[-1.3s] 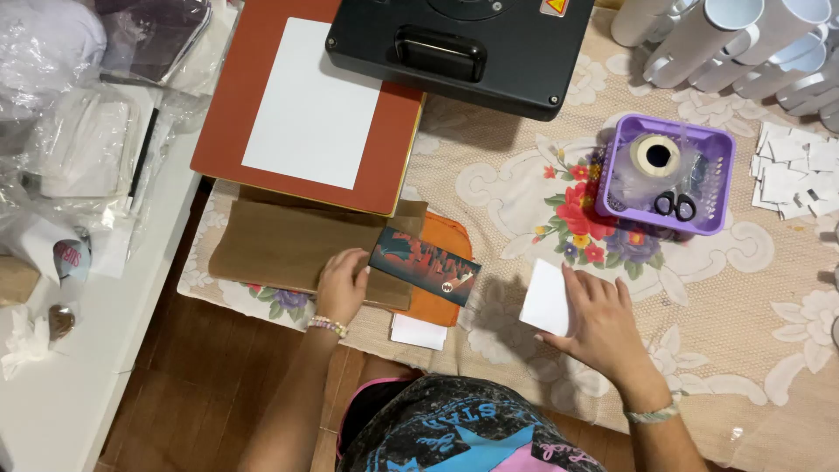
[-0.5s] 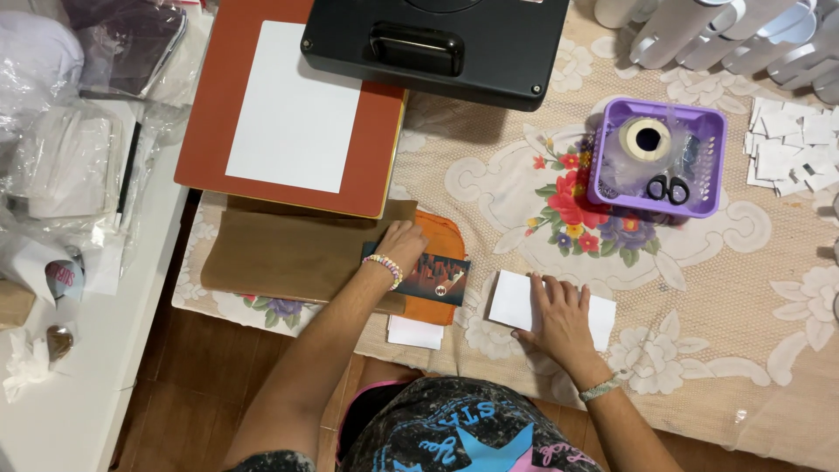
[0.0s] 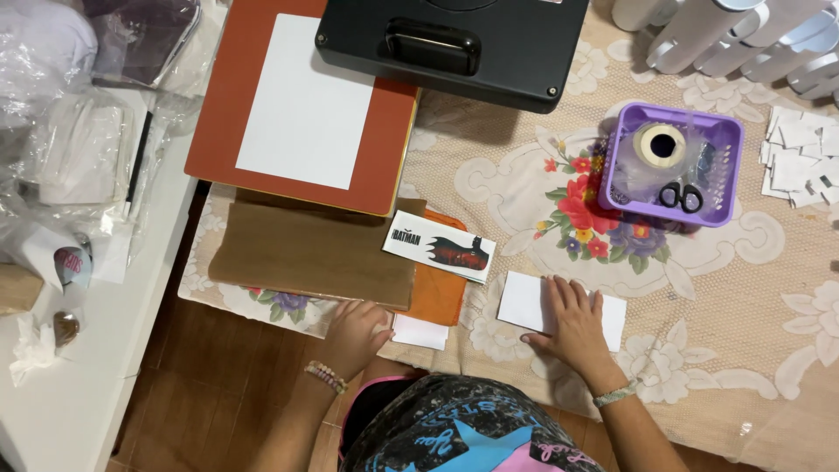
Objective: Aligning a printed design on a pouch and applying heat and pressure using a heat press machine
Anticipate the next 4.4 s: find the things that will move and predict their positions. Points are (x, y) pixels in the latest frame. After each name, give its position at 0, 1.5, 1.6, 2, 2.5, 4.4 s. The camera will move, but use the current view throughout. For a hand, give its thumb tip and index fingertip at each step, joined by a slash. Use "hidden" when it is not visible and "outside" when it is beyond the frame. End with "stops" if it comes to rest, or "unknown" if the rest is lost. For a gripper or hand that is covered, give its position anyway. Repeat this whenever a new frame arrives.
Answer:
white paper sheet: (561, 311) (433, 249) (430, 252) (435, 256) (451, 288) outside
left hand: (388, 336)/(382, 326) (431, 289)/(420, 282) (431, 282)/(423, 277) (434, 273)/(427, 270) (440, 297)/(436, 291) (15, 401)/(8, 410)
right hand: (526, 339)/(547, 277) (443, 246)/(447, 221) (440, 248)/(447, 219) (453, 239)/(454, 231) (474, 283)/(474, 276) (230, 297)/(241, 286)

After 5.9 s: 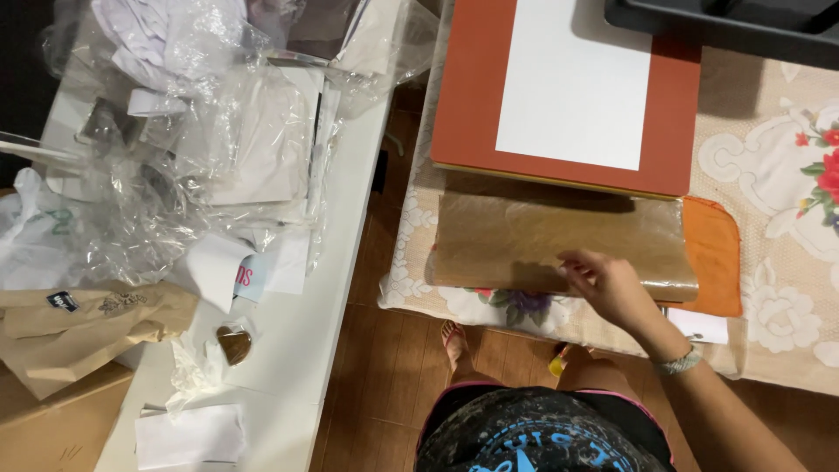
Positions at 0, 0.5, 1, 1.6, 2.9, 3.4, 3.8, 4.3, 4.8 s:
pale pink pouch: hidden hidden hidden hidden hidden hidden (690, 306) (785, 269) (835, 257)
right hand: (564, 278)/(559, 264) (600, 271)/(598, 255) (657, 274)/(655, 260) outside (771, 261)/(756, 243) (676, 326)/(671, 319) (699, 313)/(696, 304) (835, 286)/(825, 277) outside

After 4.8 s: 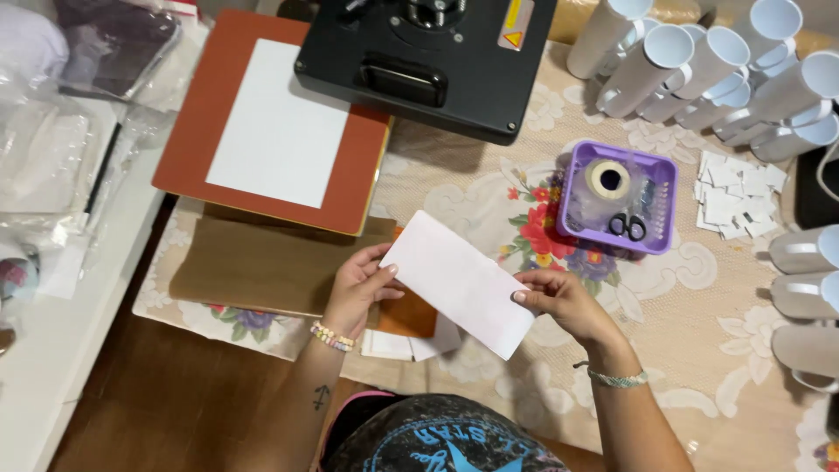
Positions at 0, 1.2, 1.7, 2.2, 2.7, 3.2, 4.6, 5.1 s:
pale pink pouch: (460, 283) (281, 115) (279, 112) (279, 112) (279, 112) (275, 109) (247, 106) (247, 106)
left hand: (393, 268)/(389, 245) (236, 119)/(235, 113) (155, 156)/(159, 148) (170, 260)/(172, 251) (166, 259)/(165, 245) (250, 135)/(246, 74) (239, 168)/(245, 144) (99, 117)/(173, 93)
right hand: (510, 293)/(506, 276) (324, 124)/(335, 112) (360, 180)/(370, 168) (366, 284)/(392, 273) (364, 290)/(385, 278) (361, 284)/(386, 270) (234, 180)/(271, 158) (216, 178)/(229, 167)

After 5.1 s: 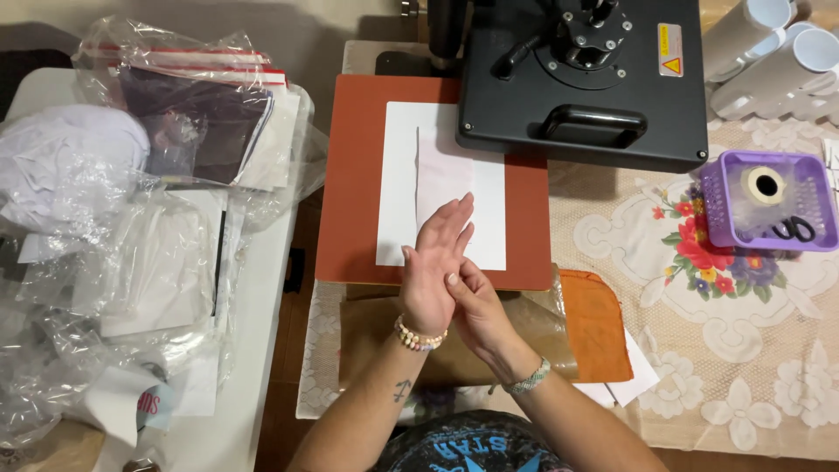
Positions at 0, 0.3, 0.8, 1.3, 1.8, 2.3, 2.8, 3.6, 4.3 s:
brown Teflon sheet: (452, 341) (452, 341) (443, 342) (446, 343) (451, 326) (438, 243) (439, 225) (437, 214) (437, 184)
left hand: (407, 247)/(458, 200) (396, 306)/(454, 226) (356, 330)/(335, 318) (348, 364)/(337, 353) (309, 341)/(307, 328) (331, 197)/(325, 188) (345, 166)/(337, 158) (334, 160)/(328, 154) (339, 106)/(311, 83)
right hand: (451, 273)/(444, 254) (442, 296)/(437, 289) (532, 315)/(541, 310) (556, 337)/(569, 322) (603, 331)/(597, 331) (564, 208)/(564, 212) (563, 195)/(568, 193) (534, 300)/(541, 286) (560, 256)/(568, 254)

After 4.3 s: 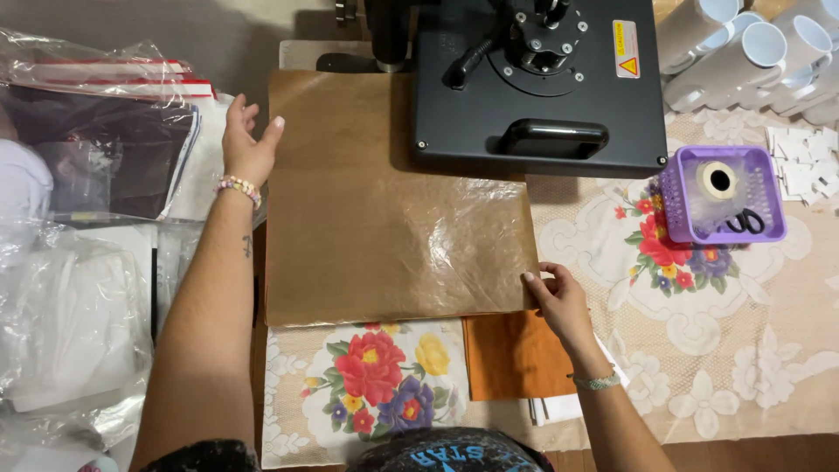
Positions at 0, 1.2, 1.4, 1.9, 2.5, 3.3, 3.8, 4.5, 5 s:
brown Teflon sheet: (397, 203) (394, 197) (392, 195) (390, 204) (391, 223) (395, 233) (364, 252) (329, 310) (329, 310)
black heat press upper plate: (540, 63) (540, 63) (540, 63) (540, 63) (537, 63) (548, 86) (524, 154) (476, 193) (453, 201)
left hand: (278, 124)/(242, 100) (317, 337)/(306, 299) (318, 341)/(304, 303) (433, 368)/(430, 332) (496, 346)/(483, 319) (526, 351)/(524, 310) (527, 359)/(522, 313) (516, 353)/(524, 310) (398, 355)/(396, 354)
right hand: (530, 274)/(537, 269) (524, 289)/(525, 301) (522, 288)/(525, 297) (576, 190)/(597, 169) (577, 130)/(582, 116) (571, 149)/(570, 133) (503, 220)/(507, 193) (410, 248)/(416, 230) (370, 318)/(370, 295)

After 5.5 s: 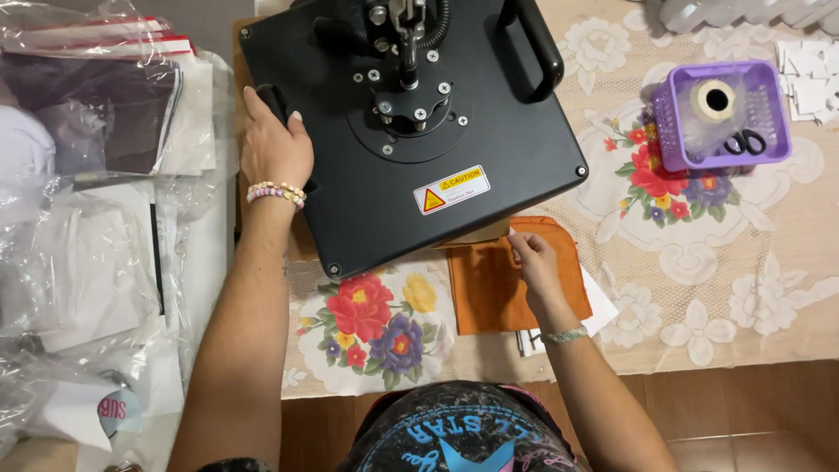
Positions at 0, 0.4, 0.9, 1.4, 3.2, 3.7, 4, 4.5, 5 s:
black heat press upper plate: (410, 111) (414, 108) (413, 106) (379, 116) (366, 115) (369, 117) (370, 119) (351, 122) (360, 125)
heat press lever with red grip: hidden hidden hidden hidden hidden hidden hidden (298, 141) (339, 197)
left hand: (294, 116)/(245, 89) (295, 112)/(247, 85) (288, 122)/(248, 72) (250, 107)/(219, 53) (230, 108)/(206, 47) (236, 106)/(207, 46) (237, 107)/(210, 48) (242, 114)/(215, 54) (247, 108)/(219, 60)

